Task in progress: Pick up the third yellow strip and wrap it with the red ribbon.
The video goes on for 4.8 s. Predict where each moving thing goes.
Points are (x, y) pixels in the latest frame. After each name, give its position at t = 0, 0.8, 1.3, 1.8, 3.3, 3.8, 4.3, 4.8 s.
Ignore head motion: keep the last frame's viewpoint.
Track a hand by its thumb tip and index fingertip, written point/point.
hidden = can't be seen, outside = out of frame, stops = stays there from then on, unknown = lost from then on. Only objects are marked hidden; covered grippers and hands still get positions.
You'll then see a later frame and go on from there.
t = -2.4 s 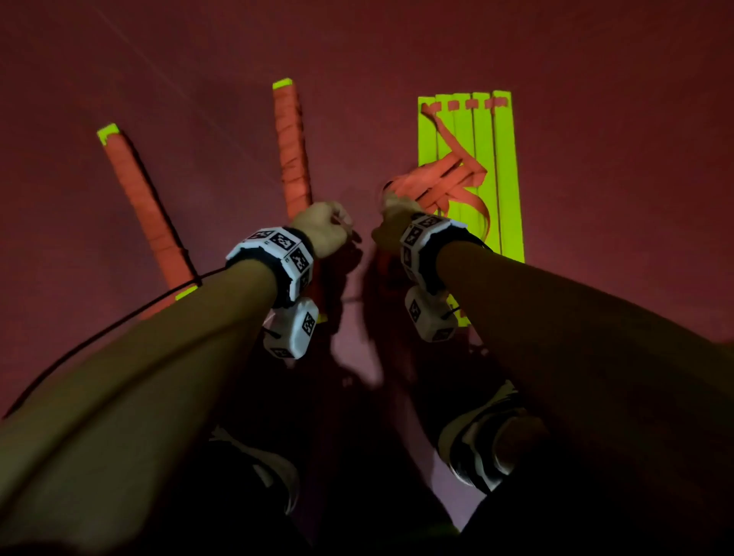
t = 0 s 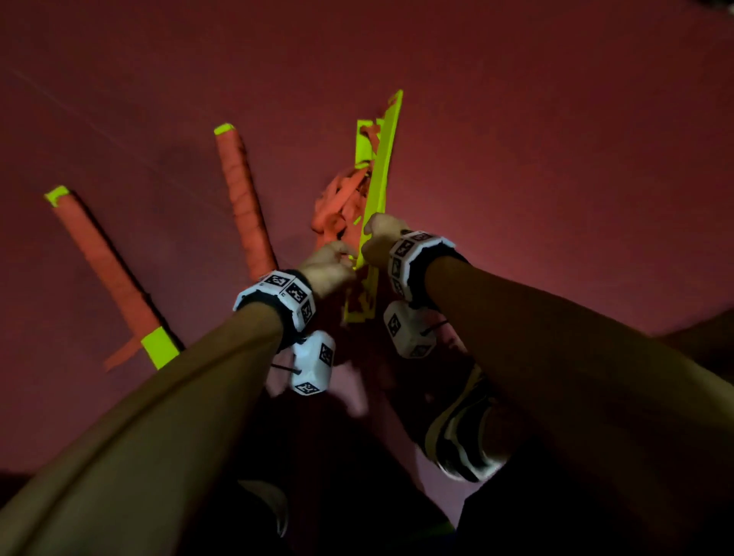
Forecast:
bundle of yellow strips: (373, 206) (240, 134) (262, 122) (263, 124) (292, 122) (302, 115) (304, 115) (306, 110)
red ribbon: (342, 206) (265, 221) (280, 222) (285, 220) (281, 214) (290, 212) stops
left hand: (351, 273)/(355, 261) (159, 71)/(174, 56) (197, 37)/(182, 18) (203, 60)/outside (212, 45)/(221, 14) (240, 30)/outside outside (241, 21)/(240, 1)
right hand: (365, 241)/(369, 232) (168, 51)/(184, 57) (213, 35)/(216, 15) (210, 40)/(202, 12) (251, 69)/(242, 32) (239, 33)/(256, 14) (251, 2)/outside outside

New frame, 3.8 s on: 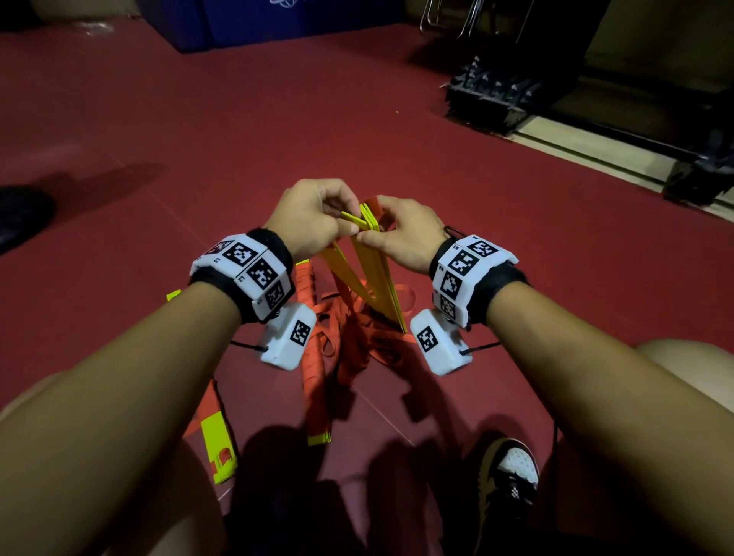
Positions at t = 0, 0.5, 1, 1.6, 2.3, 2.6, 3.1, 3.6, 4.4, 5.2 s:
bundle of yellow strips: (374, 267) (375, 266) (376, 263) (371, 260) (381, 264) (379, 264) (374, 261) (378, 264) (346, 243) (339, 249)
red ribbon: (356, 327) (356, 329) (356, 330) (355, 331) (353, 327) (352, 324) (355, 321) (360, 323) (369, 335) (367, 331)
left hand: (359, 234)/(359, 217) (359, 218)/(352, 206) (357, 227)/(360, 221) (373, 212)/(365, 206) (366, 226)/(366, 189) (368, 228)/(367, 192) (361, 225)/(359, 191) (359, 219)/(361, 187) (336, 224)/(340, 208) (349, 266)/(345, 233)
right hand: (357, 234)/(365, 225) (367, 223)/(357, 207) (371, 221)/(361, 199) (370, 222)/(384, 193) (363, 230)/(379, 193) (360, 232)/(369, 213) (360, 237)/(354, 201) (356, 236)/(358, 221) (348, 224)/(362, 223) (342, 234)/(369, 245)

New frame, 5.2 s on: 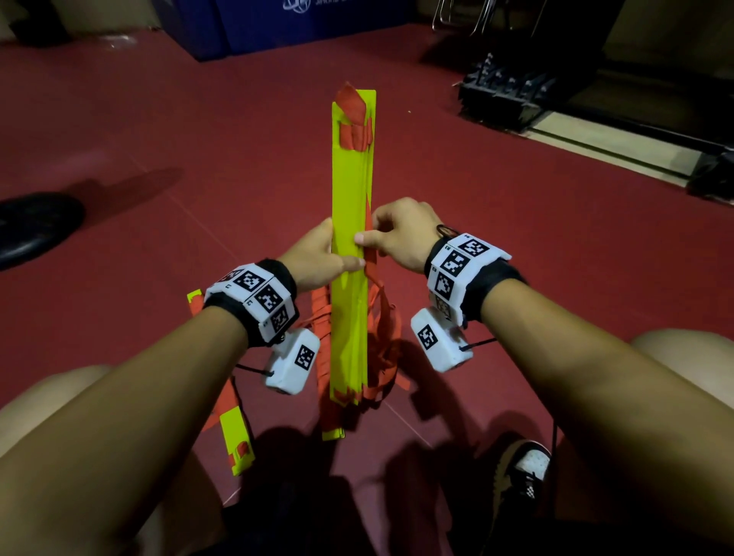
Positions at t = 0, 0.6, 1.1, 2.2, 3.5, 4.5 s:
bundle of yellow strips: (351, 246) (341, 238) (338, 234) (358, 232) (379, 206) (346, 203)
red ribbon: (378, 327) (374, 282) (378, 273) (376, 315) (382, 322) (368, 313)
left hand: (360, 263)/(357, 232) (360, 252)/(348, 233) (357, 241)/(338, 229) (373, 273)/(360, 254) (379, 305)/(358, 284) (355, 261)/(346, 264)
right hand: (354, 232)/(380, 243) (363, 216)/(388, 227) (376, 226)/(390, 231) (357, 195)/(365, 210) (367, 193)/(378, 213) (352, 248)/(354, 271)

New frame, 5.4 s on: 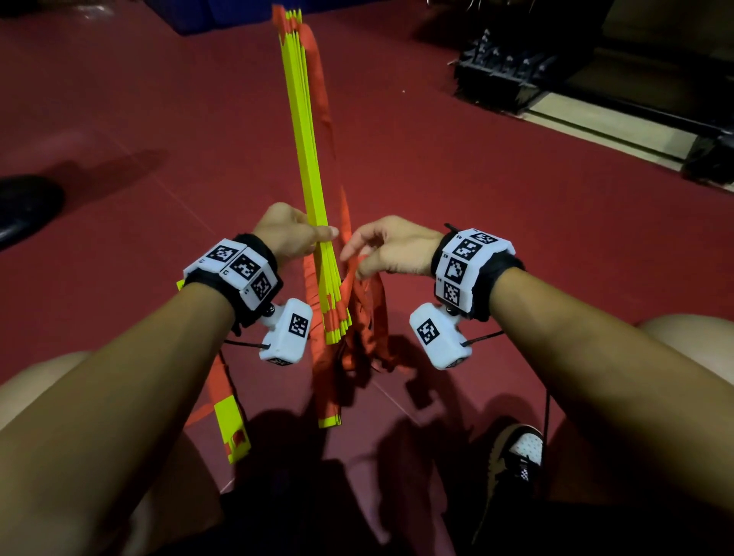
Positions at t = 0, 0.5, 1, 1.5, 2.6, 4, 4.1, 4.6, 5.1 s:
bundle of yellow strips: (312, 183) (334, 177) (328, 187) (340, 189) (360, 198) (364, 253) (364, 260) (360, 274) (357, 280)
red ribbon: (362, 292) (373, 276) (370, 280) (369, 278) (379, 276) (386, 276) stops
left hand: (339, 230)/(320, 241) (351, 258)/(350, 240) (355, 263)/(354, 249) (359, 264)/(358, 243) (349, 311)/(361, 274) (377, 254)/(379, 233) (379, 262)/(380, 247) (370, 256)/(375, 240) (366, 254)/(370, 231)
right hand: (360, 273)/(347, 260) (366, 235)/(370, 234) (358, 226)/(359, 225) (360, 229)/(358, 222) (365, 194)/(368, 196) (348, 220)/(359, 221) (349, 209)/(366, 208) (338, 219)/(361, 233) (337, 216)/(369, 228)

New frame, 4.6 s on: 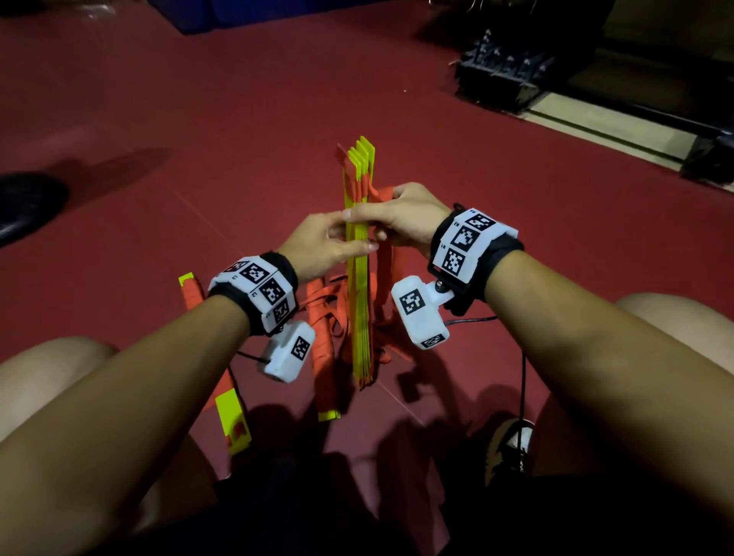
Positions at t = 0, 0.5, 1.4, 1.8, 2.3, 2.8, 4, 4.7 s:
bundle of yellow strips: (360, 266) (357, 272) (354, 273) (345, 272) (346, 272) (344, 272) (349, 273) (349, 276)
red ribbon: (383, 275) (384, 272) (387, 270) (380, 276) (375, 274) (369, 270) (390, 256) (387, 257)
left hand: (369, 249)/(375, 233) (366, 247)/(370, 225) (379, 239)/(371, 209) (365, 228)/(368, 215) (364, 226)/(362, 214) (358, 224)/(355, 224) (356, 207)/(337, 189) (338, 213)/(356, 181)
right hand: (338, 211)/(361, 226) (337, 208)/(369, 221) (349, 205)/(361, 210) (358, 219)/(371, 214) (363, 200)/(373, 206) (361, 197)/(375, 210) (366, 193)/(367, 197) (368, 196)/(355, 196)

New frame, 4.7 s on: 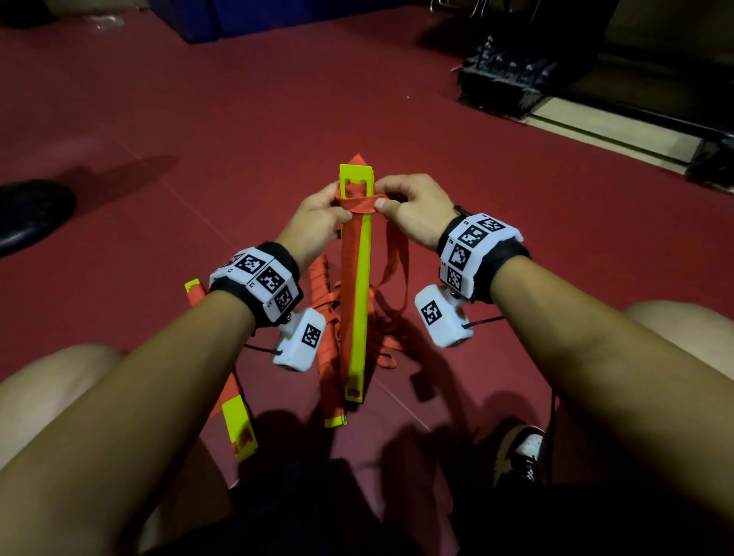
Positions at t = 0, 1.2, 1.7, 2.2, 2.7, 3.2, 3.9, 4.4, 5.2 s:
red ribbon: (395, 264) (390, 265) (393, 271) (394, 269) (392, 272) (403, 274) (398, 278) stops
left hand: (346, 220)/(363, 188) (361, 235)/(348, 204) (363, 234)/(346, 202) (356, 235)/(361, 201) (348, 229)/(351, 201) (372, 252)/(367, 184) (369, 238)/(368, 204) (351, 240)/(349, 214) (370, 257)/(367, 196)
right hand: (376, 203)/(363, 203) (372, 203)/(371, 201) (363, 209)/(361, 195) (359, 208)/(359, 201) (356, 212)/(378, 206) (353, 212)/(365, 204) (365, 210)/(363, 207) (357, 208)/(374, 215) (352, 219)/(379, 220)

